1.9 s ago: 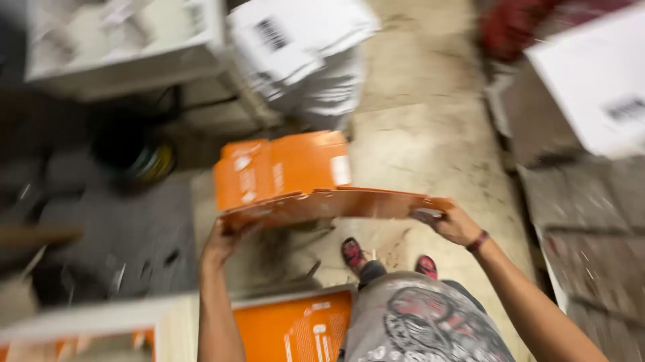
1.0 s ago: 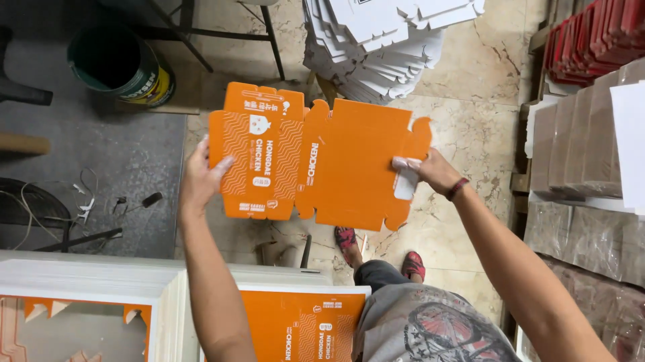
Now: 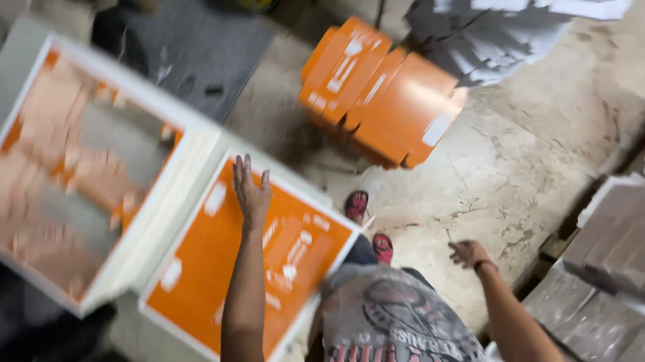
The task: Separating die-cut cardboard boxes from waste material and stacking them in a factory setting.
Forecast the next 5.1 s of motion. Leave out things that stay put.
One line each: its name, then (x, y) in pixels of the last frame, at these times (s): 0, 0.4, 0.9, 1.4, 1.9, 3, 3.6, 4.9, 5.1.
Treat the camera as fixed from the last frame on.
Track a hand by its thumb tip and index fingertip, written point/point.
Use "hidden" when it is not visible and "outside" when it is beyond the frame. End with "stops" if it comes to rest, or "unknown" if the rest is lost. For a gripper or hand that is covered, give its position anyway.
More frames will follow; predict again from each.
bundle of orange printed sheets with white borders: (247, 263) (247, 263) (247, 263) (247, 263) (247, 261) (236, 276) (260, 269) (211, 317) (190, 308)
left hand: (266, 172)/(247, 155) outside outside outside outside outside outside outside outside
right hand: (441, 242)/(449, 247) (418, 259)/(422, 259) (355, 219)/(360, 210) (350, 228)/(358, 218) (343, 237)/(353, 211) (305, 286)/(309, 290) (349, 256)/(365, 236) (342, 186)/(293, 179) (268, 169)/(277, 171)

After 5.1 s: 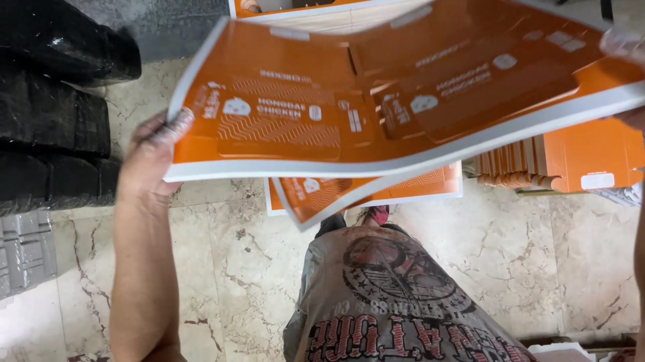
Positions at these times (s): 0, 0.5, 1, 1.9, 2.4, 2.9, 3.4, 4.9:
bundle of orange printed sheets with white borders: (368, 96) (373, 125) (365, 145) (381, 153) (376, 109) (362, 144) (363, 143) (384, 83)
left hand: (186, 117)/(187, 110) (241, 160)/(244, 158) (290, 196)/(280, 182) (267, 181)/(261, 162) (272, 186)/(267, 178) (288, 210)/(273, 204) (282, 214)/(270, 210) (208, 95)/(188, 114)
right hand: (586, 51)/(572, 63) (540, 121)/(530, 143) (498, 184)/(486, 187) (521, 152)/(538, 171) (515, 166)/(525, 182) (462, 187)/(471, 190) (461, 187)/(467, 188) (571, 47)/(576, 44)

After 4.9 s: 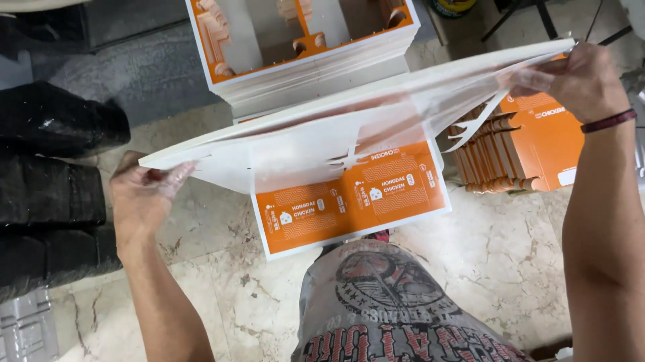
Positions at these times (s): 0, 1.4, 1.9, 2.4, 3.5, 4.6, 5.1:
bundle of orange printed sheets with white borders: (353, 126) (349, 115) (349, 123) (366, 115) (343, 125) (344, 193) (344, 192)
left hand: (191, 166)/(174, 187) (172, 146)/(113, 120) (160, 145)/(185, 127) (202, 155)/(196, 126) (175, 168)/(179, 141) (278, 286)/(257, 272) (269, 273)/(257, 266)
right hand: (506, 77)/(511, 72) (530, 47)/outside (528, 44)/(514, 25) (528, 46)/(522, 35) (529, 65)/(491, 77) (443, 235)/(459, 214) (441, 222)/(448, 224)

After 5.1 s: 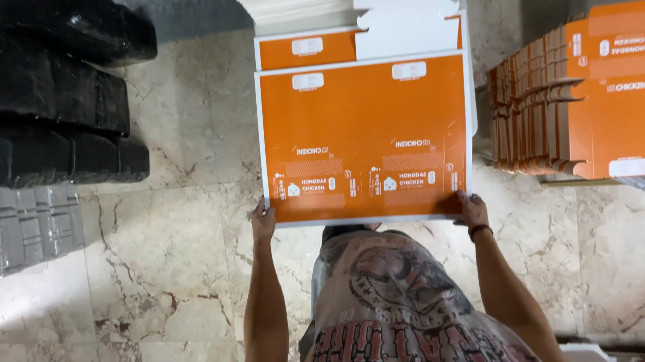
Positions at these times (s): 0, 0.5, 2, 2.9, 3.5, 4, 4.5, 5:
bundle of orange printed sheets with white borders: (363, 139) (355, 146) (353, 138) (362, 131) (362, 131) (362, 131) (368, 128) (366, 124)
single orange box blank with white back: (408, 22) (408, 22) outside (369, 135) (546, 96) (629, 85) (609, 78) (609, 78)
left hand: (272, 203)/(262, 195) (269, 213)/(267, 198) (279, 195)/(265, 185) (311, 165)/(302, 157) (471, 61)/(456, 31) (440, 142)/(438, 124) (341, 130)/(332, 108) (265, 79)/(265, 71)
right hand: (459, 187)/(466, 192) (459, 204)/(465, 195) (629, 14)/outside (418, 108)/(449, 96) (600, 167)/(606, 167) (633, 164)/outside (522, 180)/(541, 181) (457, 166)/(474, 176)

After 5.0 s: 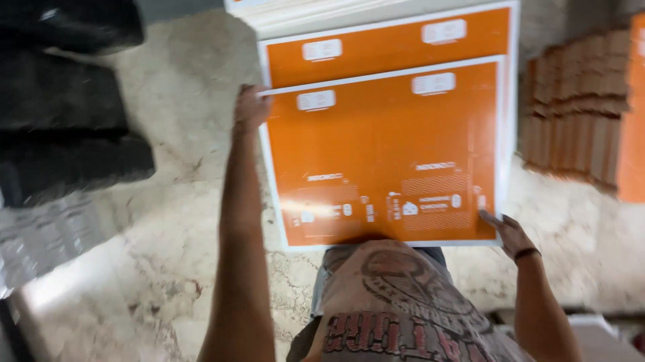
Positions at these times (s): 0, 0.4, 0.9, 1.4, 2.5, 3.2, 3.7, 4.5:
bundle of orange printed sheets with white borders: (383, 156) (375, 149) (373, 142) (389, 148) (378, 145) (379, 140) (390, 133) (375, 150)
left hand: (268, 94)/(267, 85) (266, 95)/(255, 80) (433, 221)/(457, 184) (438, 212)/(466, 181) (470, 152)/(459, 109) (468, 154)/(454, 105) (464, 152)/(460, 104) (308, 202)/(274, 187)
right hand: (481, 211)/(497, 214) (483, 211)/(481, 214) (445, 225)/(450, 234) (448, 227)/(452, 235) (474, 166)/(478, 178) (489, 154)/(471, 176) (500, 150)/(481, 175) (459, 233)/(451, 234)

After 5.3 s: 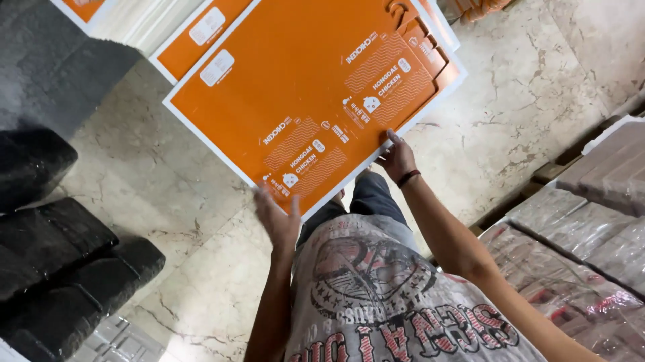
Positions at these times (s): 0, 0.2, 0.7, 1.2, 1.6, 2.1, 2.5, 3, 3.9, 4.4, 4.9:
bundle of orange printed sheets with white borders: (314, 85) (315, 82) (327, 69) (335, 56) (339, 52) (340, 51) (333, 54) (335, 55) (325, 64) (315, 74) (323, 64)
left hand: (300, 193)/(268, 179) (375, 165)/(365, 127) (447, 104)/(451, 60) (455, 95)/(441, 53) (450, 91)/(439, 56) (424, 92)/(424, 86) (455, 88)/(431, 59) (462, 85)/(432, 56) (468, 80)/(445, 43) (418, 120)/(411, 102) (431, 116)/(421, 93)
right hand: (389, 129)/(382, 133) (412, 121)/(393, 123) (474, 72)/(467, 75) (457, 74)/(451, 66) (455, 70)/(458, 57) (477, 62)/(468, 67) (463, 72)/(457, 77) (507, 40)/(476, 59) (410, 77)/(409, 81) (392, 117)/(391, 111) (415, 130)/(382, 132)

